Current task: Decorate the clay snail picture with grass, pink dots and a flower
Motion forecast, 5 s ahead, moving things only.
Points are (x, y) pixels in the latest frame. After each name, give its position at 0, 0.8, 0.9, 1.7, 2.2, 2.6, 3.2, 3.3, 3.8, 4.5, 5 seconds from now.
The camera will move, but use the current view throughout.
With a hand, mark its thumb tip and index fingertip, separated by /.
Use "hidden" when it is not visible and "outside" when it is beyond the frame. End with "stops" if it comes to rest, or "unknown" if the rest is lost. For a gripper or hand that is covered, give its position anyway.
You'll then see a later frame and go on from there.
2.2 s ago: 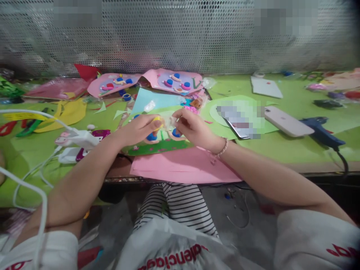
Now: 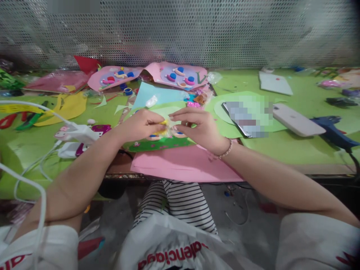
yellow clay in clear bag: (164, 128) (167, 134) (167, 134) (167, 126) (166, 118) (166, 119) (166, 123) (166, 122) (159, 108) (157, 106) (163, 115)
small yellow clay ball: hidden hidden hidden hidden hidden hidden (179, 126) (177, 125) (194, 99) (186, 110) (187, 111)
left hand: (166, 126)/(150, 131) (167, 131)/(155, 137) (168, 129)/(156, 137) (168, 122)/(165, 130) (167, 114)/(162, 121) (165, 128)/(167, 125) (170, 131)/(165, 131) (171, 131)/(166, 132) (163, 116)/(159, 121) (157, 117)/(158, 101) (169, 124)/(167, 112)
right hand: (176, 125)/(171, 122) (170, 137)/(167, 132) (171, 135)/(170, 131) (180, 121)/(176, 122) (181, 116)/(177, 120) (180, 122)/(177, 125) (176, 127)/(171, 129) (175, 127)/(171, 129) (189, 100)/(187, 102) (181, 113)/(175, 110) (184, 113)/(178, 115)

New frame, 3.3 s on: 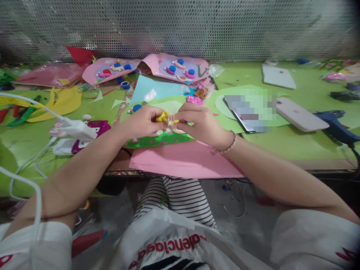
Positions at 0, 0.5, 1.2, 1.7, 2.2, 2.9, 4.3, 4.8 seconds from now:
yellow clay in clear bag: (165, 118) (158, 102) (156, 101) (162, 109) (161, 112) (161, 115) (112, 85) (118, 86)
small yellow clay ball: (177, 121) (195, 93) (186, 104) (187, 106) (184, 109) hidden (184, 104) (184, 104)
left hand: (170, 127)/(165, 128) (162, 111)/(158, 116) (156, 112)/(157, 95) (169, 120)/(166, 106) (169, 120)/(168, 111) (169, 125)/(169, 119) (124, 88)/(113, 91) unknown
right hand: (175, 122)/(171, 124) (190, 93)/(188, 96) (181, 108)/(175, 105) (184, 108)/(178, 110) (179, 114)/(173, 114) (177, 123)/(169, 123) (182, 103)/(181, 102) (184, 98)/(183, 103)

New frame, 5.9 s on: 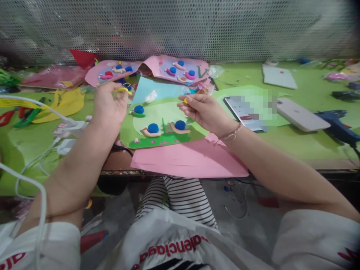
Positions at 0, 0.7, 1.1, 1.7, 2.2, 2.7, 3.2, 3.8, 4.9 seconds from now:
yellow clay in clear bag: (123, 91) (115, 102) (111, 108) stops
left hand: (122, 88)/(111, 86) (130, 89)/(121, 68) (144, 94)/(141, 69) (147, 96)/(146, 80) (148, 101)/(151, 89) stops
right hand: (186, 98)/(182, 101) (182, 108)/(185, 104) (182, 107)/(183, 102) (186, 97)/(183, 101) (188, 96)/(183, 98) (189, 99)/(186, 94) (188, 100)/(186, 93) (188, 98)/(190, 98) (188, 100)/(186, 96)

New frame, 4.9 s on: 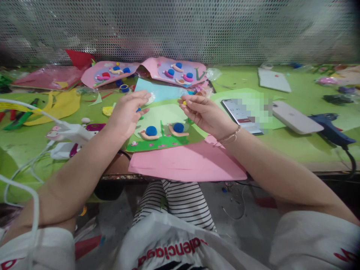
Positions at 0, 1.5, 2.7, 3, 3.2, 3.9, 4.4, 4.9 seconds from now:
small yellow clay ball: (184, 103) (185, 104) (185, 107) (185, 104) (183, 106) (162, 113) (161, 118) (161, 118)
right hand: (187, 103)/(185, 99) (185, 101)/(183, 102) (184, 103)/(186, 102) (187, 100)/(183, 101) (183, 106)/(184, 104) (166, 115)/(162, 113) (164, 118)/(157, 119) (171, 115)/(156, 114)

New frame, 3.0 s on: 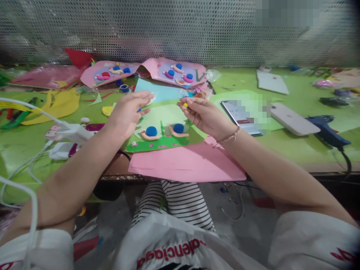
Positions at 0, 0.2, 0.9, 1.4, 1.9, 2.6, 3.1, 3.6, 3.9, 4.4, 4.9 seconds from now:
small yellow clay ball: (186, 105) (184, 107) (162, 114) (161, 119) stops
left hand: (148, 102)/(152, 95) (149, 103)/(153, 95) (150, 100)/(152, 95) (149, 99)/(152, 94) (151, 100)/(154, 95) (152, 101)/(154, 96) (154, 104)/(159, 101) (156, 124)/(160, 128) (157, 128)/(158, 130) (157, 131)/(155, 130) (157, 132)/(153, 132)
right hand: (188, 101)/(184, 102) (184, 107)/(184, 105) (166, 115)/(162, 113) (164, 118)/(157, 119) (172, 116)/(156, 115) (170, 119)/(160, 120) (170, 119)/(161, 119) (172, 119)/(161, 121) (172, 121)/(164, 124) (172, 121)/(164, 122) (171, 123)/(164, 122)

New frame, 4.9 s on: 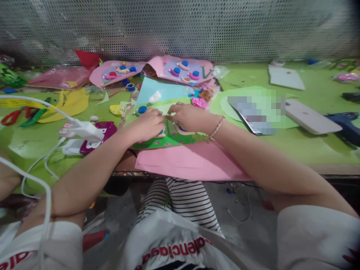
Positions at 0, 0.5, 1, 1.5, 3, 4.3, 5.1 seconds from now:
green clay in clear bag: hidden hidden hidden hidden (163, 108) (169, 110) (172, 113)
left hand: (162, 130)/(159, 129) (163, 132)/(159, 131) (129, 110)/(130, 108) (133, 116)/(134, 113) (171, 114)/(167, 101) (170, 107)/(170, 106) (174, 111)/(171, 108)
right hand: (176, 121)/(169, 120) (178, 119)/(170, 118) (183, 112)/(173, 115) (191, 103)/(180, 103) (176, 114)/(175, 113) (178, 112)/(172, 110) (180, 112)/(176, 114)

